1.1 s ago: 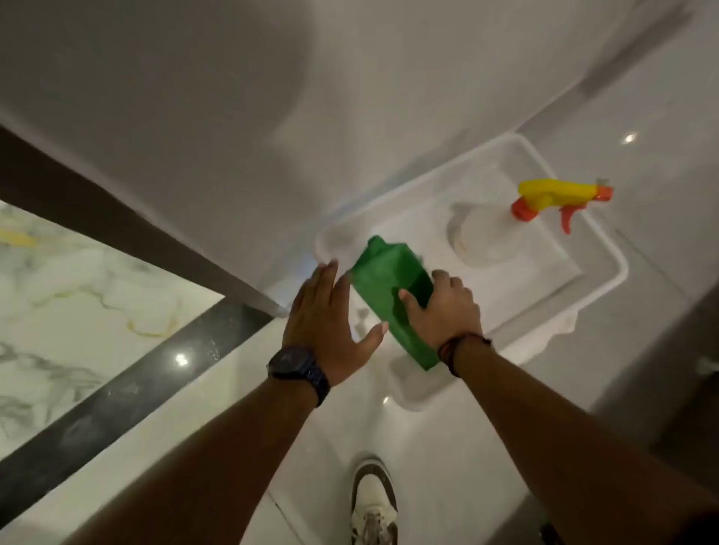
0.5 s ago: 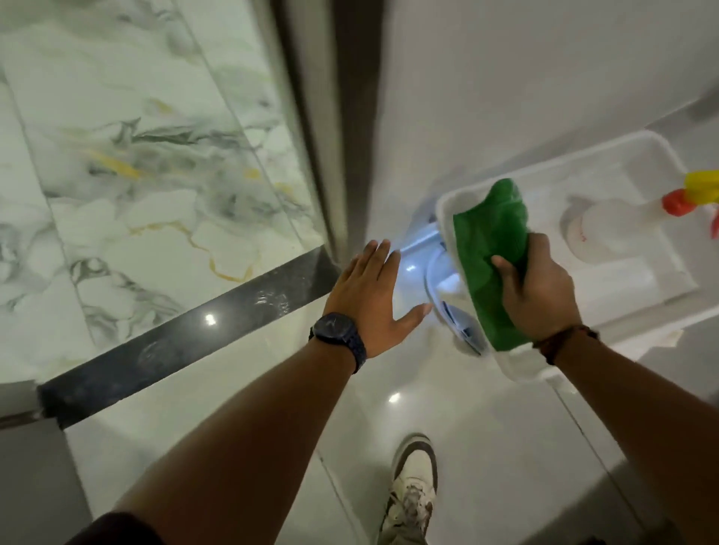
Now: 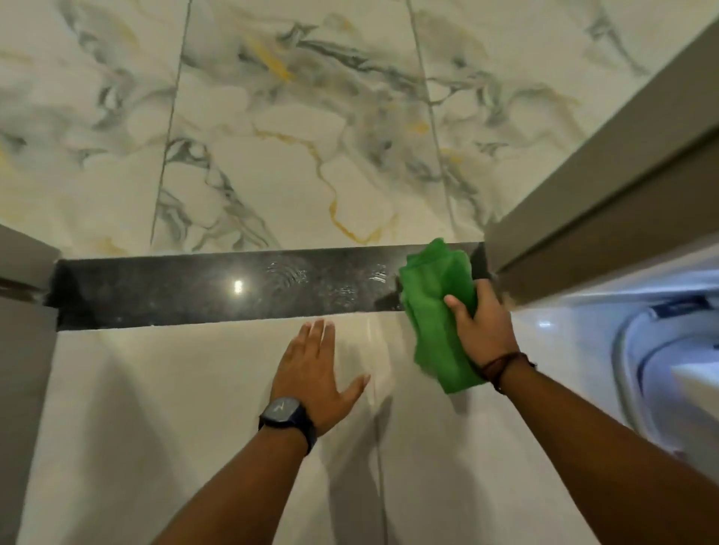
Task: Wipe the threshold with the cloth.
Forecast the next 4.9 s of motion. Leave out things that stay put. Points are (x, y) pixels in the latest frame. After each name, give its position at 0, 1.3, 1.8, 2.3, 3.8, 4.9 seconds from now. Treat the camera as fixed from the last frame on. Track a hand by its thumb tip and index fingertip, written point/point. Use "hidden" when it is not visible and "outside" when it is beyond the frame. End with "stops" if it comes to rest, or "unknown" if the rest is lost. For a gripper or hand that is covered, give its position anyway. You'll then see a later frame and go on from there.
green cloth: (440, 312) (407, 282) (424, 302) (311, 322) (222, 323) (126, 321)
left hand: (366, 369)/(328, 315) (331, 355)/(299, 312) (299, 357)/(262, 316) (259, 358)/(213, 321) (147, 361)/(94, 345) (153, 362)/(81, 348)
right hand: (447, 296)/(459, 296) (386, 265)/(402, 240) (412, 292)/(421, 265) (293, 327)/(288, 294) (203, 326)/(196, 295) (98, 335)/(85, 311)

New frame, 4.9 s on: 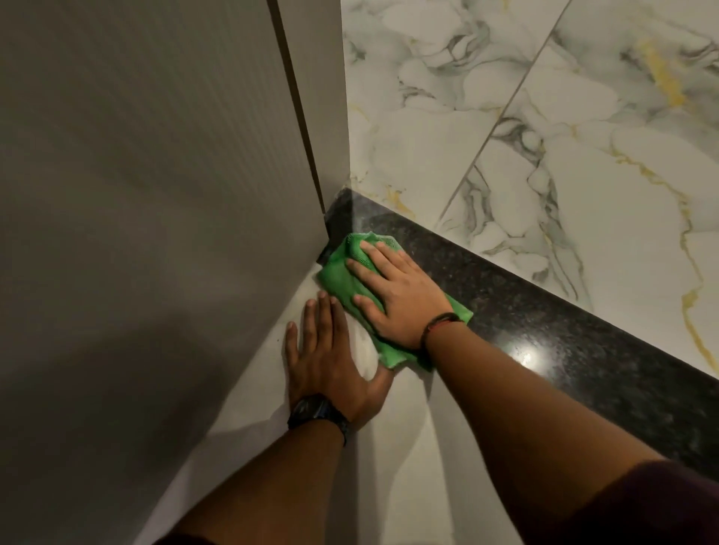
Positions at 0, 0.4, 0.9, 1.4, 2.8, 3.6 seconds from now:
green cloth: (384, 296) (397, 280) (437, 289) (478, 333) outside outside
left hand: (388, 360)/(331, 297) (389, 358)/(330, 295) (396, 363)/(328, 296) (402, 355)/(333, 292) outside/(597, 441) outside/(651, 505)
right hand: (356, 295)/(351, 259) (366, 261)/(374, 224) (405, 270)/(418, 235) (444, 315)/(458, 277) outside outside

